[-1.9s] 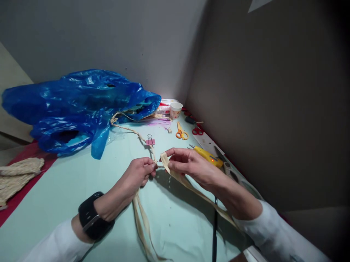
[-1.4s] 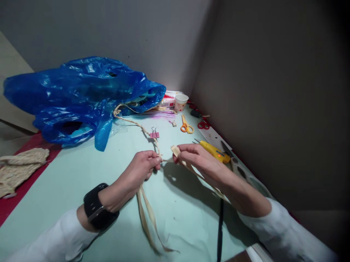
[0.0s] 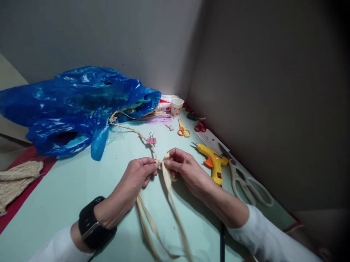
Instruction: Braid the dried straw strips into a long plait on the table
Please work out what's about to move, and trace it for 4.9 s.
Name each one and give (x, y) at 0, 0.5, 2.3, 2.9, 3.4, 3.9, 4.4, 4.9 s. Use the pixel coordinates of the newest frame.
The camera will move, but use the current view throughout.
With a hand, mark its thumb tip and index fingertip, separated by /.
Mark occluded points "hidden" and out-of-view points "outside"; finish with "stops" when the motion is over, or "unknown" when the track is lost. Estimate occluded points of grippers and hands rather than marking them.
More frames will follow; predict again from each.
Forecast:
long dried straw strip: (174, 206) (157, 201) (149, 197) (143, 203) (142, 204) (141, 205) (141, 206) (140, 209)
large white-handled scissors: (241, 176) (241, 176) hidden (215, 187) (205, 182) (200, 181) (214, 165) (225, 153)
left hand: (160, 164)/(159, 168) (164, 163)/(157, 172) (161, 166)/(156, 171) (157, 168)/(154, 171) stops

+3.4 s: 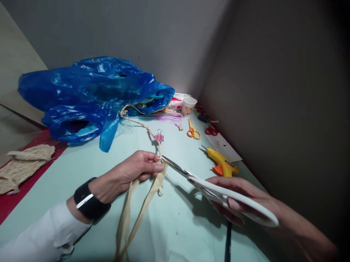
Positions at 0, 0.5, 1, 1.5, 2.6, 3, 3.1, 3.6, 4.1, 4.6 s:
long dried straw strip: (147, 203) (145, 204) (145, 205) (144, 208) (168, 203) (171, 160) (176, 180) (181, 206) (210, 225) hidden
large white-handled scissors: (216, 191) (209, 189) (226, 173) (239, 161) (243, 169) stops
left hand: (165, 168)/(158, 171) (166, 169)/(159, 172) (167, 170)/(160, 172) (167, 169)/(159, 172) (166, 164)/(164, 170) (163, 164)/(164, 169) (163, 163)/(164, 164) (164, 164)/(162, 165) (167, 166)/(162, 167) (166, 166)/(162, 168)
right hand: (225, 203)/(203, 194) (216, 203)/(198, 189) unknown

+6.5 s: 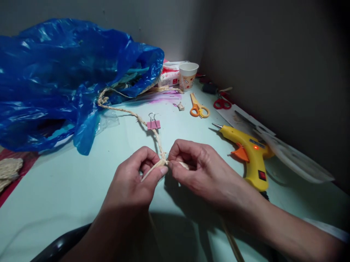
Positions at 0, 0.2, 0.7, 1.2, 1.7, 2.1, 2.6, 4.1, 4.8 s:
left hand: (167, 166)/(159, 169) (167, 168)/(159, 172) (168, 171)/(162, 176) (166, 163)/(162, 175) (163, 171)/(160, 188) (173, 195)/(177, 199) (171, 160)/(170, 179) (167, 174)/(167, 180) (166, 170)/(166, 176)
right hand: (177, 167)/(177, 171) (175, 169)/(174, 172) (166, 162)/(167, 171) (167, 162)/(168, 171) (170, 163)/(171, 172) (168, 168)/(170, 170) (168, 164)/(169, 169) (178, 187)/(170, 187) (174, 183)/(170, 186)

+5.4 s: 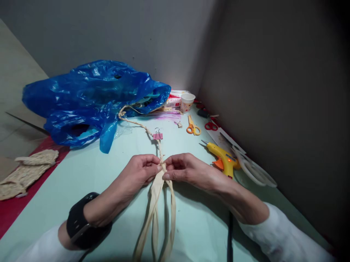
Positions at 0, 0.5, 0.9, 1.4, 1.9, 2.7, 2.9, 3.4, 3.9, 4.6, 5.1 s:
left hand: (166, 167)/(164, 168) (167, 167)/(162, 169) (160, 167)/(161, 174) (157, 170)/(156, 180) (157, 184)/(163, 183) (167, 165)/(165, 174) (165, 167)/(164, 172) (164, 166)/(164, 165) (160, 167)/(158, 174) (163, 165)/(160, 170) (162, 169)/(162, 174)
right hand: (161, 177)/(164, 177) (167, 174)/(166, 176) (162, 166)/(168, 180) (164, 168)/(171, 182) (163, 168)/(163, 181) (161, 167)/(160, 182) (164, 167)/(163, 170) (164, 166)/(165, 169) (162, 165)/(165, 171) (162, 168)/(165, 170) (163, 165)/(166, 168)

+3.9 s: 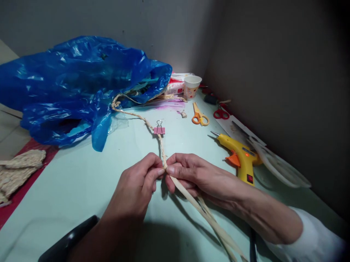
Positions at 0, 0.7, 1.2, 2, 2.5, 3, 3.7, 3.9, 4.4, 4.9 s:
left hand: (162, 167)/(160, 176) (165, 165)/(162, 171) (165, 170)/(165, 176) (165, 168)/(160, 181) (166, 166)/(162, 179) (166, 165)/(163, 175) (162, 173)/(164, 176) (161, 172)/(165, 178) (165, 167)/(162, 184) (165, 168)/(163, 182)
right hand: (165, 167)/(169, 174) (164, 170)/(168, 173) (166, 168)/(170, 169) (166, 175)/(170, 176) (167, 171)/(169, 177) (171, 171)/(169, 180) (170, 173)/(166, 184) (171, 172)/(166, 183) (171, 172)/(168, 187) (171, 178)/(173, 189)

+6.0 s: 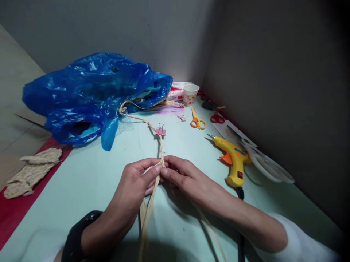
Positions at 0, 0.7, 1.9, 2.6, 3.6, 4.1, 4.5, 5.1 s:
left hand: (169, 168)/(168, 164) (163, 164)/(160, 155) (166, 175)/(169, 189) (171, 168)/(169, 174) (168, 170)/(166, 178) (168, 171)/(168, 172) (168, 174)/(164, 164) (159, 179)/(161, 191)
right hand: (162, 167)/(160, 175) (165, 166)/(165, 182) (164, 160)/(157, 170) (165, 164)/(163, 180) (175, 190)/(167, 194) (171, 169)/(168, 167) (167, 171)/(166, 175) (169, 174)/(172, 190)

